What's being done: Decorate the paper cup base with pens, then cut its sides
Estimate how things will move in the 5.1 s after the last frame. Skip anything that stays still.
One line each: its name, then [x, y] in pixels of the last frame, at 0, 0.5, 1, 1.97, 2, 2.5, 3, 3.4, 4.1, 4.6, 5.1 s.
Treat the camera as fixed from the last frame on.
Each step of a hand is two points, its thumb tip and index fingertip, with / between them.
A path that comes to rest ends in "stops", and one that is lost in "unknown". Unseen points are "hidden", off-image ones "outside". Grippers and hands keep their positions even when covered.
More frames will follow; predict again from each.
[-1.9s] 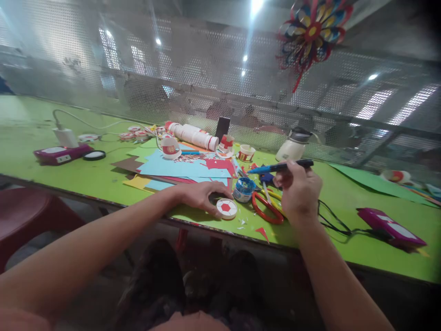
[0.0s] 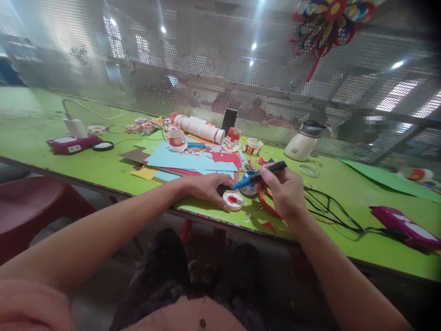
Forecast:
black marker pen with blue tip: [259, 176] [250, 181] stops
right hand: [260, 168]/[259, 173] [248, 177]/[249, 180] [246, 177]/[247, 181] [246, 178]/[248, 184] [246, 178]/[248, 184] [251, 172]/[253, 179] [247, 174]/[251, 182] [246, 176]/[250, 182] [246, 180]/[247, 184] [248, 176]/[251, 183] [247, 176]/[250, 183]

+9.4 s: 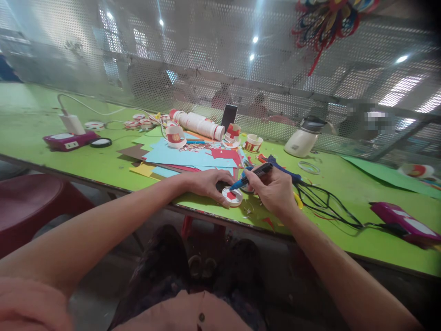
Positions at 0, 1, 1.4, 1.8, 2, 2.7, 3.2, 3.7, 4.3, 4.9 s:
black marker pen with blue tip: [252, 177] [255, 175] [258, 174] [283, 162] [272, 164] [275, 165] [260, 172] [253, 174] [250, 177] [249, 177]
right hand: [245, 173]/[250, 180] [251, 170]/[253, 177] [255, 169]/[256, 174] [285, 152]/[284, 160] [269, 157]/[269, 168] [273, 156]/[274, 168] [259, 163]/[259, 171] [249, 169]/[251, 176] [247, 172]/[249, 179] [245, 173]/[248, 180]

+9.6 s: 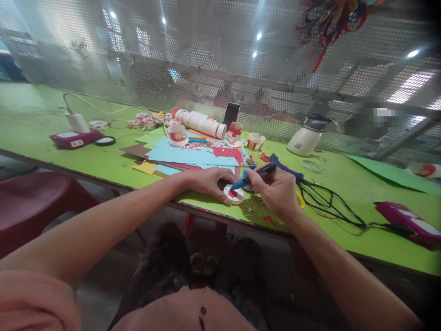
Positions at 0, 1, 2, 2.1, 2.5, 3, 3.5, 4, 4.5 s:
black marker pen with blue tip: [253, 177] [252, 177] [257, 173] [257, 174] [254, 174] [255, 174] [254, 174] [274, 166] [288, 158]
right hand: [249, 169]/[252, 179] [247, 170]/[250, 179] [252, 165]/[255, 178] [251, 166]/[254, 179] [249, 167]/[252, 177] [249, 166]/[254, 180] [247, 167]/[253, 179] [274, 153]/[273, 167] [294, 148]/[286, 154]

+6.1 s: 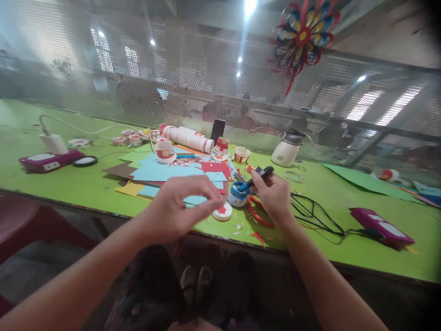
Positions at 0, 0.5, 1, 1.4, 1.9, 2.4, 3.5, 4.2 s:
black marker pen with blue tip: [256, 179] [258, 178] [263, 179] [269, 176] [249, 184] [241, 192] [236, 194] [236, 194]
right hand: [251, 171]/[251, 184] [256, 169]/[256, 182] [264, 167]/[262, 180] [276, 167]/[267, 173] [250, 177]/[248, 186] [238, 188]/[239, 194] [232, 190]/[235, 197] [231, 191]/[234, 197]

